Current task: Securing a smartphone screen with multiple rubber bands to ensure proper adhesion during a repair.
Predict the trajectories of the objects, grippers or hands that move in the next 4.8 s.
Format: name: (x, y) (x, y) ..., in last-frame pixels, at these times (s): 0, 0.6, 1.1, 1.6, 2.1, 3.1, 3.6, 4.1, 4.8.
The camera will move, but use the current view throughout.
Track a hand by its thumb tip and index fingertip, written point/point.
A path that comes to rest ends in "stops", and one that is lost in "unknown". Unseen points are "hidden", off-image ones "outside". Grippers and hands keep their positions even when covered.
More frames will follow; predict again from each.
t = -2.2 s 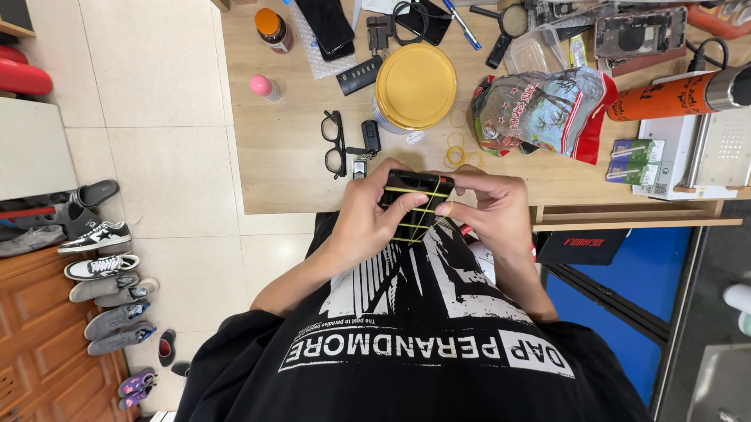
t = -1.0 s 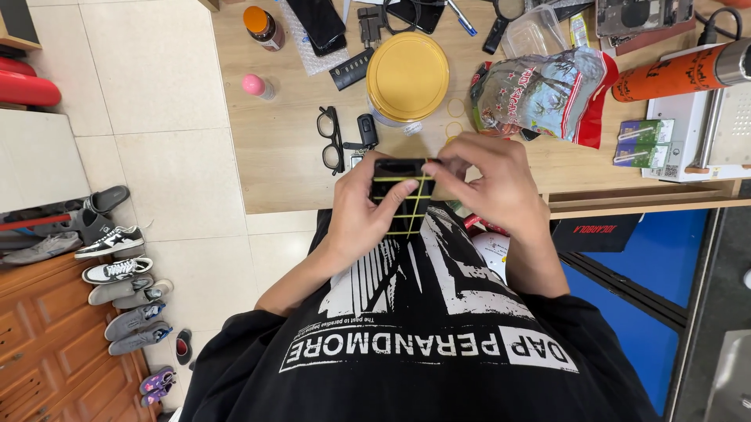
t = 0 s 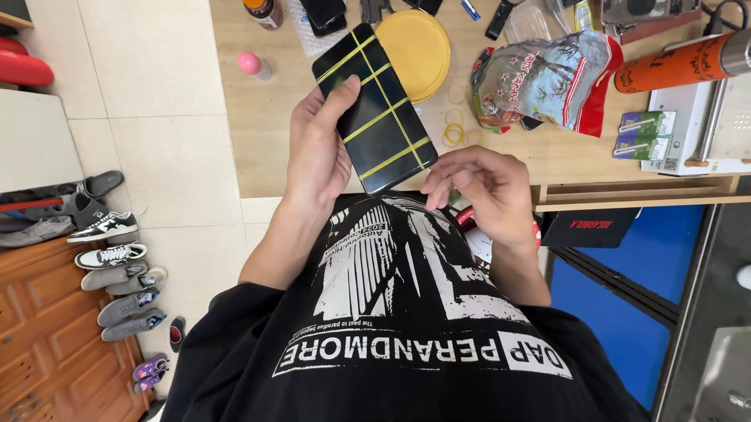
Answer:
black smartphone wrapped in rubber bands: (374, 109) (378, 122) (395, 201) (382, 194) (378, 195) (415, 192) (378, 146) (375, 128) (345, 91)
yellow rubber band: (454, 134) (454, 134) (450, 137) (449, 139) (453, 137) (405, 185) (373, 157) (367, 135) (337, 107)
left hand: (355, 81)/(361, 82) (373, 94)/(379, 94) (396, 238)/(396, 181) (368, 204)/(368, 179) (395, 210)/(387, 186) (420, 189)/(418, 182) (363, 126)/(342, 101) (343, 90)/(340, 76) (278, 56)/(273, 37)
right hand: (455, 172)/(437, 168) (452, 143)/(455, 135) (448, 140)/(451, 136) (446, 139)/(448, 140) (474, 138)/(475, 142) (396, 230)/(389, 165) (418, 198)/(420, 179) (423, 177)/(429, 184) (472, 188)/(474, 147)

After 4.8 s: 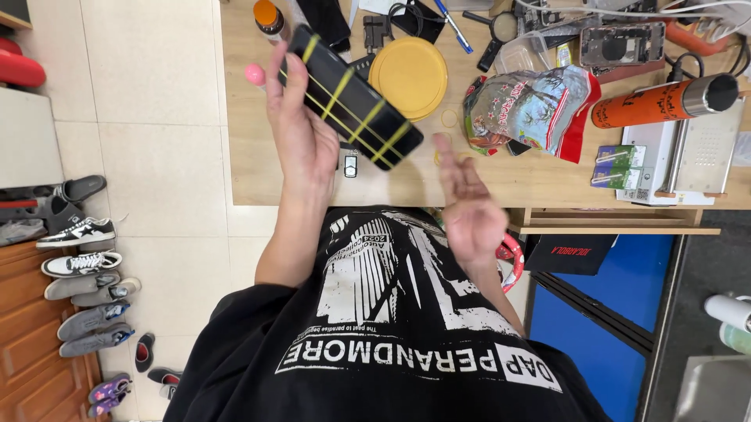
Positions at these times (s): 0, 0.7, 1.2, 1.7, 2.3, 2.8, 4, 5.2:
black smartphone wrapped in rubber bands: (350, 100) (400, 207) (410, 212) (419, 204) (418, 212) (422, 222) (440, 208) (341, 165)
yellow rubber band: (340, 115) (385, 205) (394, 210) (406, 201) (399, 213) (404, 220) hidden hidden
left hand: (290, 61)/(285, 45) (421, 182)/(416, 163) (432, 193)/(428, 172) (415, 191)/(412, 184) (411, 220)/(408, 196) (404, 227)/(403, 187) (404, 239)/(440, 152) (251, 181)/(329, 125)
right hand: (464, 200)/(467, 162) (410, 210)/(417, 181) (421, 208)/(427, 181) (435, 200)/(423, 191) (424, 218)/(430, 209) (423, 225)/(428, 221) (424, 214)/(434, 202) (410, 203)/(413, 202)

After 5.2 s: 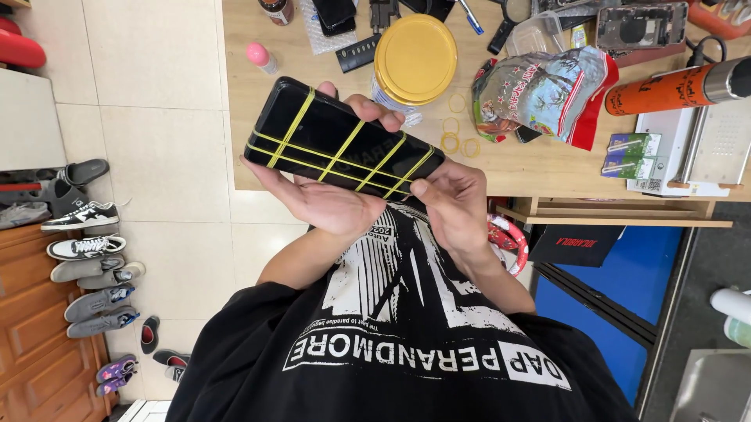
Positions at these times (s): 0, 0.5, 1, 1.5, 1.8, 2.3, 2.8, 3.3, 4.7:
black smartphone wrapped in rubber bands: (344, 143) (349, 150) (369, 181) (392, 193) (404, 188) (411, 169) (397, 147) (379, 120) (347, 64)
yellow rubber band: (451, 143) (451, 143) (448, 140) (451, 145) (454, 144) (460, 156) (403, 138) (389, 135) (344, 76)
left hand: (250, 158)/(330, 97) (257, 163)/(344, 107) (322, 161)/(397, 143) (405, 181)/(409, 175) (423, 192)/(419, 179) (425, 171)/(424, 162) (407, 150)/(405, 136) (374, 109)/(365, 94) (286, 19)/(281, 7)
right hand: (415, 184)/(418, 184) (414, 193)/(421, 193) (443, 150)/(449, 147) (449, 143)/(450, 142) (471, 148)/(474, 149) (443, 207)/(451, 130) (392, 185)/(390, 113) (414, 169)/(421, 132) (518, 147)/(507, 165)

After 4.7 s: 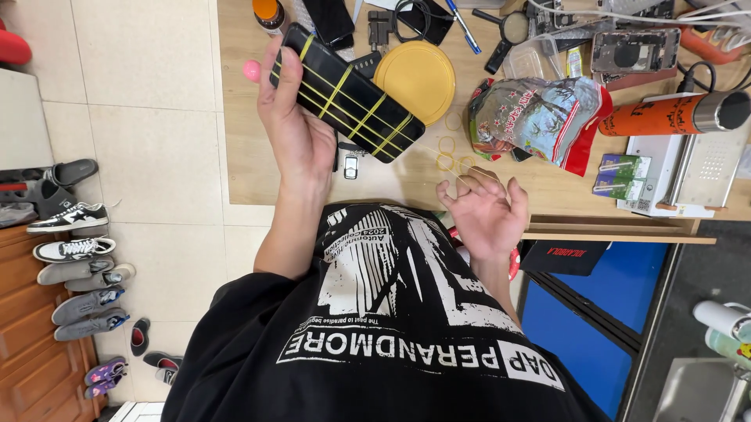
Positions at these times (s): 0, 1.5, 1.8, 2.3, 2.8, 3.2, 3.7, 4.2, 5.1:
black smartphone wrapped in rubber bands: (346, 96) (413, 195) (415, 204) (415, 213) (417, 205) (418, 206) (415, 199) (417, 198) (380, 150)
yellow rubber band: (343, 108) (406, 194) (408, 203) hidden hidden hidden hidden hidden hidden
left hand: (286, 55)/(280, 39) (439, 175)/(440, 157) (438, 192)/(440, 175) (441, 206)/(441, 189) (421, 191)/(418, 177) (417, 192)/(420, 184) (410, 200)/(410, 188) (410, 199)/(411, 188) (350, 122)/(353, 111)
right hand: (515, 180)/(503, 197) (422, 212)/(429, 187) (431, 213)/(439, 188) (434, 216)/(435, 189) (429, 199)/(426, 191) (440, 207)/(431, 197) (423, 195)/(423, 191) (419, 202)/(420, 192) (440, 178)/(439, 160)

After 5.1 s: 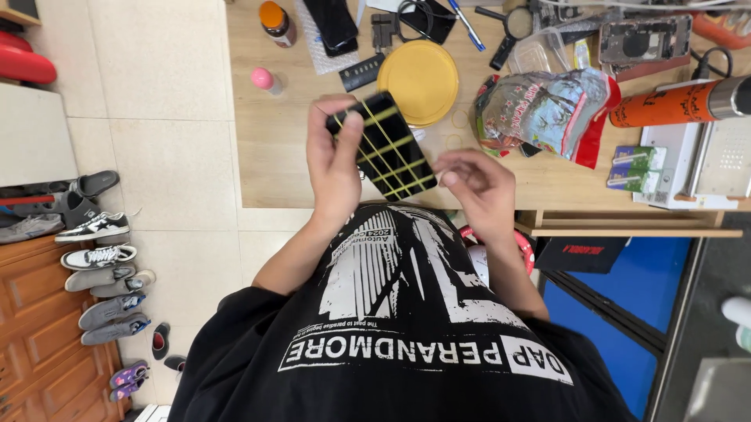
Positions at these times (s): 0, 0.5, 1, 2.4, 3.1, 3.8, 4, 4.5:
black smartphone wrapped in rubber bands: (383, 145) (385, 123) (374, 125) (429, 255) (368, 208) (390, 171) (397, 162) (407, 160)
yellow rubber band: hidden hidden hidden (454, 154) (454, 154) (452, 159) (456, 161) (499, 152)
left hand: (352, 118)/(354, 107) (347, 93)/(360, 82) (345, 111)/(389, 83) (388, 269)/(460, 241) (332, 212)/(406, 195) (407, 165)/(406, 154) (416, 163)/(416, 150) (434, 165)/(437, 152)
right hand: (445, 172)/(443, 154) (440, 170)/(443, 157) (428, 170)/(429, 170) (447, 255)/(453, 252) (509, 157)/(513, 147) (446, 159)/(449, 162) (456, 160)/(459, 161) (489, 159)/(522, 143)

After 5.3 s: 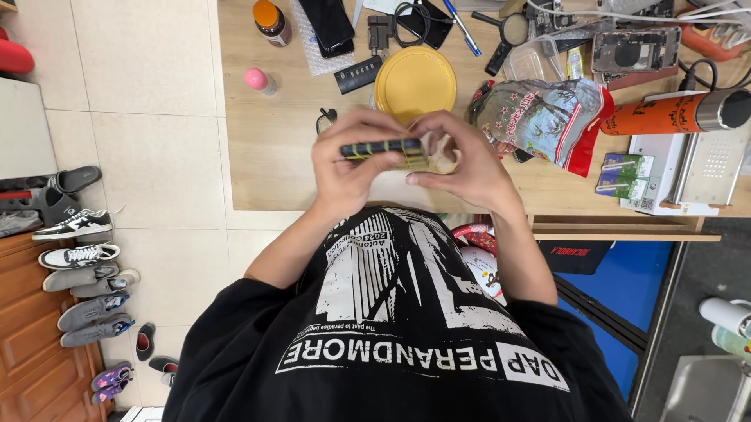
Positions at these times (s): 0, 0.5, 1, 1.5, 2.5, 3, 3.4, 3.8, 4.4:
black smartphone wrapped in rubber bands: (384, 151) (358, 116) (363, 123) (393, 174) (413, 213) (414, 218) (410, 213) (411, 238) (417, 249)
yellow rubber band: (422, 152) (447, 161) (363, 126) (399, 177) hidden hidden hidden hidden hidden
left hand: (404, 153)/(403, 138) (302, 81)/(309, 69) (304, 86)/(308, 76) (411, 138)/(403, 124) (435, 204)/(434, 190) (436, 209)/(434, 199) (427, 202)/(415, 195) (429, 251)/(408, 234) (439, 262)/(416, 246)
right hand: (410, 179)/(417, 139) (502, 167)/(508, 199) (485, 182)/(477, 142) (407, 227)/(405, 187) (431, 219)/(436, 185) (434, 221)/(432, 193) (438, 209)/(443, 203) (440, 240)/(445, 239) (441, 255)/(448, 254)

